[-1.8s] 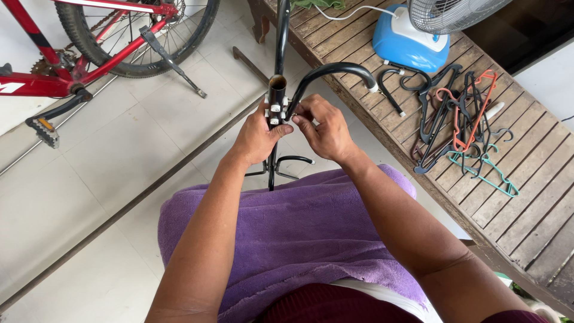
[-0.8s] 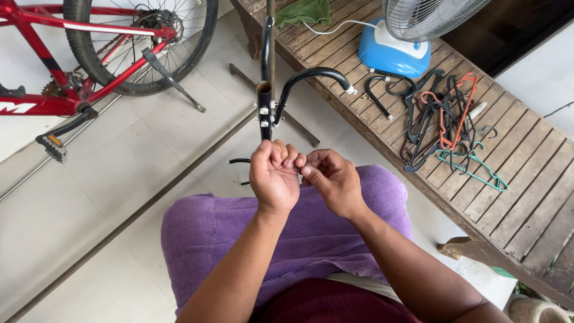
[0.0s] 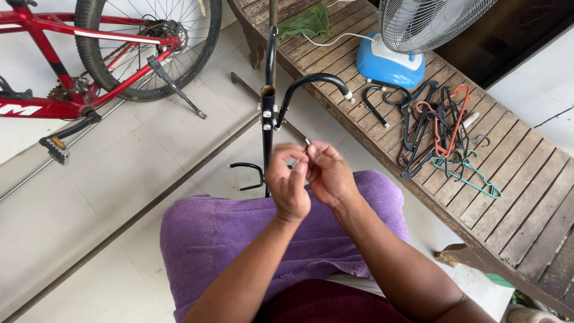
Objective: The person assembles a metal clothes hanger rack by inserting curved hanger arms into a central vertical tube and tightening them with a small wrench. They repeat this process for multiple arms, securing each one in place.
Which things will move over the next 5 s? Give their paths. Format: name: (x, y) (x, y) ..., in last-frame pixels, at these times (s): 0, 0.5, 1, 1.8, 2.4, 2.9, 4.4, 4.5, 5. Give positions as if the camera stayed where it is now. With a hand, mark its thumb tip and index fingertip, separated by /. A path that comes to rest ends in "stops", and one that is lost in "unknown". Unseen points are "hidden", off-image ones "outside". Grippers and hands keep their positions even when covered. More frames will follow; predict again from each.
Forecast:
small silver hex wrench: (308, 143) (294, 108) (295, 109) (304, 111) (294, 118) (297, 106) (295, 114) (296, 115) (290, 105)
left hand: (302, 163)/(304, 161) (293, 112)/(256, 83) (285, 111)/(269, 98) (287, 110)/(271, 99) (287, 109)/(271, 95) stops
right hand: (315, 145)/(310, 143) (298, 111)/(300, 107) (294, 109)/(297, 105) (298, 107)/(304, 110) (300, 114)/(295, 111) (298, 87)/(297, 85) (291, 122)/(294, 135) (291, 131)/(294, 146) (293, 89)/(300, 78)

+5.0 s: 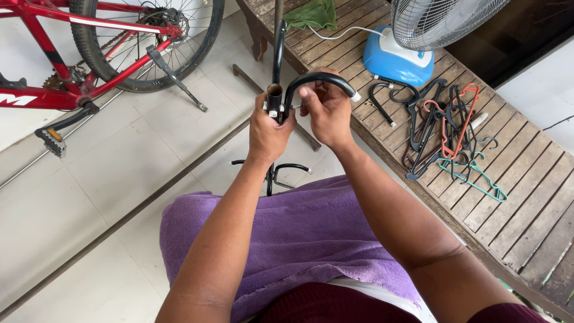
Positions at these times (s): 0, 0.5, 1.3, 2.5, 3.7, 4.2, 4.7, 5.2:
small silver hex wrench: (297, 107) (299, 114) (296, 107) (306, 110) (312, 113) (306, 126) (303, 130) (302, 137)
left hand: (294, 110)/(275, 94) (294, 113)/(276, 96) (295, 112)/(275, 94) (296, 121)/(280, 92) (291, 130)/(282, 111) stops
right hand: (301, 90)/(308, 79) (305, 128)/(301, 126) (298, 82)/(298, 86) (299, 112)/(310, 110) (305, 119)/(305, 115) (300, 124)/(305, 122) (302, 125)/(305, 124) (300, 126)/(301, 127)

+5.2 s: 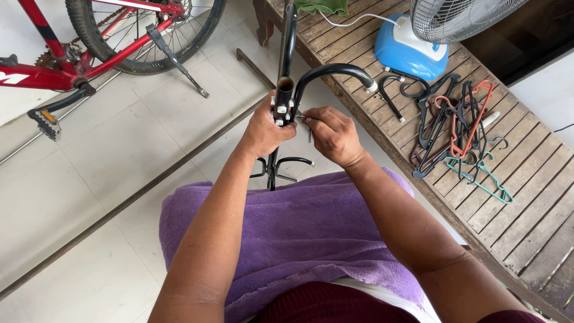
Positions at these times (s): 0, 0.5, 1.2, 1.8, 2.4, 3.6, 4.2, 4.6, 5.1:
small silver hex wrench: (309, 132) (311, 114) (301, 114) (309, 120) (303, 126) (300, 115) (303, 126) (299, 110) (298, 117)
right hand: (308, 120)/(309, 121) (304, 117)/(313, 120) (299, 98)/(295, 97) (308, 121)/(313, 119) (304, 145)/(301, 145) (303, 110)/(314, 112) (301, 150)/(304, 148) (297, 87)/(304, 90) (300, 118)/(303, 117)

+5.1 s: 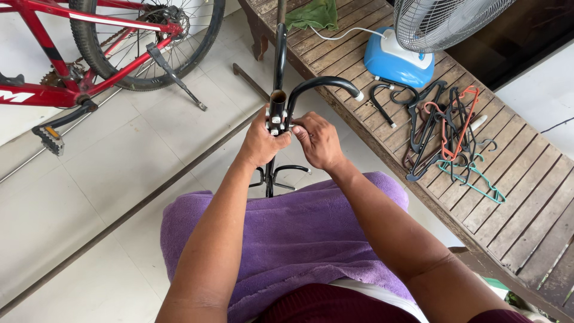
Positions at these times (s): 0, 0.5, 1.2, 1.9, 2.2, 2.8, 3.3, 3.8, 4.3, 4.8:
black metal coat rack pole with hooks: (276, 115) (273, 115) (274, 115) (270, 119) (272, 118) (292, 111) (281, 132) (282, 128) (266, 112) (267, 110)
small silver hex wrench: (292, 127) (292, 137) (297, 138) (291, 116) (292, 123) hidden hidden hidden hidden hidden
curved black hanger arm with white tip: (372, 98) (372, 98) (372, 98) (372, 98) (372, 98) (372, 98) (370, 93) (387, 100) (304, 62) (280, 76)
left hand: (290, 135)/(282, 119) (286, 135)/(280, 117) (288, 135)/(279, 119) (287, 137)/(282, 116) (287, 135)/(281, 116) (307, 116)/(295, 109) (302, 129)/(291, 121) (298, 123)/(284, 121) (286, 126)/(256, 98) (293, 113)/(261, 86)
right hand: (293, 127)/(297, 126) (294, 120)/(295, 140) (292, 150)/(297, 128) (285, 111)/(300, 119) (293, 109)/(296, 119) (373, 119)/(374, 118) (384, 126)/(391, 124) (383, 136)/(384, 138) (310, 134)/(321, 129) (277, 130)/(281, 127)

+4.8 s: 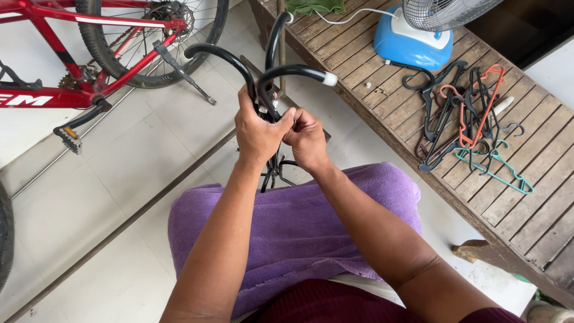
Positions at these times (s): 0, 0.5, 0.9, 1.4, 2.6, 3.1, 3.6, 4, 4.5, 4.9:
black metal coat rack pole with hooks: (265, 108) (265, 108) (262, 107) (262, 108) (258, 108) (278, 100) (349, 67) (330, 68) (298, 92) (281, 98)
curved black hanger arm with white tip: (278, 72) (294, 99) (296, 74) (294, 83) (288, 86) (330, 69) (416, 17) (391, 20) (338, 59) (315, 70)
small metal screw: hidden hidden hidden hidden hidden hidden (384, 108) (396, 96) (331, 99) (303, 108)
left hand: (293, 110)/(258, 83) (292, 108)/(261, 92) (286, 104)/(256, 98) (284, 105)/(256, 99) (280, 105)/(252, 96) (297, 97)/(276, 87) (359, 75)/(340, 57) (341, 76)/(321, 59) (313, 97)/(288, 81) (303, 102)/(272, 88)
right hand: (280, 127)/(284, 123) (275, 124)/(283, 123) (274, 126)/(282, 124) (274, 124)/(284, 125) (277, 138)/(286, 136) (386, 109)/(392, 108) (383, 110)/(388, 109) (394, 99)/(393, 95) (328, 103)/(337, 98) (303, 115)/(313, 111)

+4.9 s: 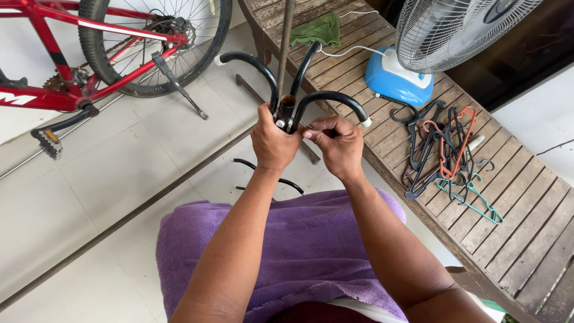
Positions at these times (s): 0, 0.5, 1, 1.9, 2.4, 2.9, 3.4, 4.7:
small metal screw: (305, 127) (292, 125) (297, 123) hidden hidden hidden hidden hidden
right hand: (305, 134)/(314, 131) (287, 131)/(297, 128) (296, 125)/(308, 123) (287, 126)/(299, 123) (287, 135)/(299, 119) (296, 128)/(301, 124) (298, 122)/(300, 125) (300, 121)/(303, 128)

